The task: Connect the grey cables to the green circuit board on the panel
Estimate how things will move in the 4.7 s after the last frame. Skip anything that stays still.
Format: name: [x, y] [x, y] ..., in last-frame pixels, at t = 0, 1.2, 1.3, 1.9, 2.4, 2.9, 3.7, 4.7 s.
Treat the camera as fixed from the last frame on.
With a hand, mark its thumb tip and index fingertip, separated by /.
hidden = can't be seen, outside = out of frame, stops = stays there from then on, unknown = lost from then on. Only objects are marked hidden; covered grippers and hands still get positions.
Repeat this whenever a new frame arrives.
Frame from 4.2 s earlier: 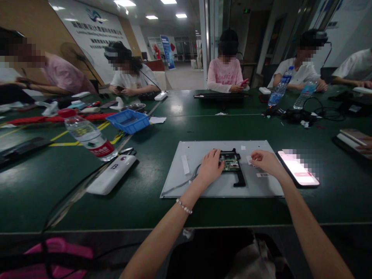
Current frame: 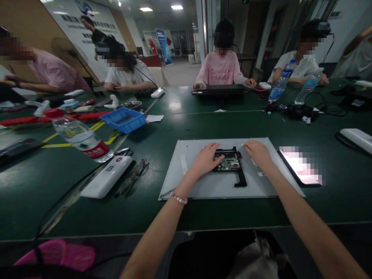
medium white tape strip: [255, 159] [255, 159] [255, 159] [255, 159] [254, 158] [245, 161] stops
small white tape piece: [243, 145] [221, 147] stops
left hand: [222, 157]/[221, 145] [222, 157]/[222, 148] [222, 157]/[222, 148] [223, 157]/[221, 145] [222, 156]/[224, 149] [225, 162]/[223, 148] [224, 161]/[224, 149] [241, 172]/[246, 158]
right hand: [246, 146]/[243, 147] [224, 149]/[220, 150] [224, 150]/[219, 151] [245, 150]/[241, 147] [255, 158]/[251, 156] [248, 160]/[246, 159] [247, 161]/[244, 160] [246, 160]/[242, 159]

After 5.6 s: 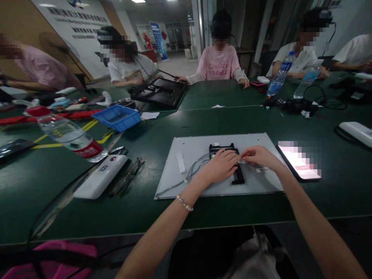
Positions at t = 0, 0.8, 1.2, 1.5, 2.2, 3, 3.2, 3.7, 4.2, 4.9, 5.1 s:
long white tape strip: [181, 162] [181, 162] [181, 162] [181, 162] [181, 163] [192, 165] [196, 170] stops
left hand: [237, 168]/[243, 159] [237, 168]/[241, 164] [238, 168]/[243, 160] [225, 153]/[228, 145] [182, 157]/[184, 154] [187, 157]/[188, 159] [191, 160]/[192, 162] [191, 162]/[193, 162] [191, 163]/[194, 159] [193, 169]/[193, 169] [194, 172]/[192, 169]
right hand: [244, 159]/[241, 159] [244, 160]/[240, 158] [244, 153]/[242, 153] [244, 149]/[241, 148] [231, 169]/[224, 162] [230, 173]/[221, 160] [226, 175]/[217, 161] [212, 187]/[200, 170] [205, 197]/[197, 178] stops

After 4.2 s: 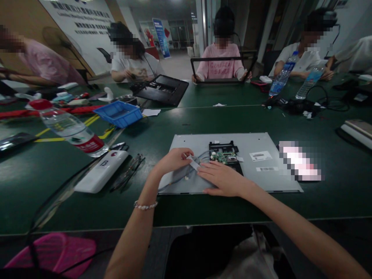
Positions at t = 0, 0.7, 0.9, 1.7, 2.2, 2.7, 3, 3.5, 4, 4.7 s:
left hand: [191, 160]/[194, 156] [193, 166]/[193, 166] [194, 169]/[192, 166] [193, 165]/[196, 165] [195, 170]/[194, 165] [197, 170]/[195, 164] stops
right hand: [204, 194]/[197, 175] [204, 195]/[198, 177] [203, 196]/[197, 177] [204, 194]/[198, 179] [207, 193]/[205, 185] [208, 191]/[206, 186] [209, 190]/[205, 184] [224, 165]/[217, 159] [225, 166]/[217, 160] [217, 177]/[208, 169]

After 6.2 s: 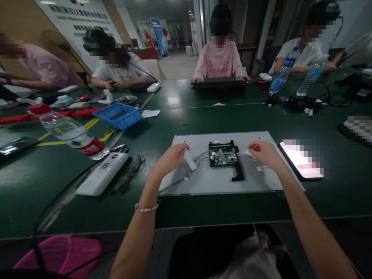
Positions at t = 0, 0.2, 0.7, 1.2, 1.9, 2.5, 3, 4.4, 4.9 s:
long white tape strip: [189, 160] [185, 160] [183, 159] stops
small white tape piece: [216, 142] [216, 142] [216, 142] [218, 142] [220, 142] [228, 131] [225, 134] [219, 134] [219, 134]
left hand: [185, 151]/[190, 151] [180, 152]/[184, 150] [197, 150]/[198, 141] [221, 148]/[225, 142] [218, 146]/[223, 144] [223, 136]/[227, 134] [224, 138]/[225, 137] [221, 159]/[223, 149] [222, 159]/[223, 149]
right hand: [250, 151]/[248, 151] [256, 150]/[252, 149] [251, 147]/[250, 144] [230, 162]/[227, 147] [230, 162]/[226, 150] [229, 161]/[225, 150] [229, 161]/[226, 149] [251, 151]/[252, 148] [253, 153]/[250, 150]

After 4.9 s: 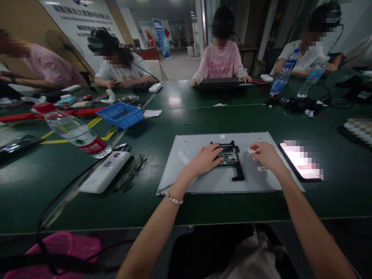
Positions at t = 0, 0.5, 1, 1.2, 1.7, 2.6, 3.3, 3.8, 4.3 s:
medium white tape strip: [252, 150] [249, 150] [243, 149] [241, 151] [237, 156] stops
right hand: [254, 153]/[250, 150] [252, 152]/[246, 149] [245, 151]/[240, 145] [244, 151]/[239, 150] [239, 154]/[235, 154] [240, 160]/[235, 154] unknown

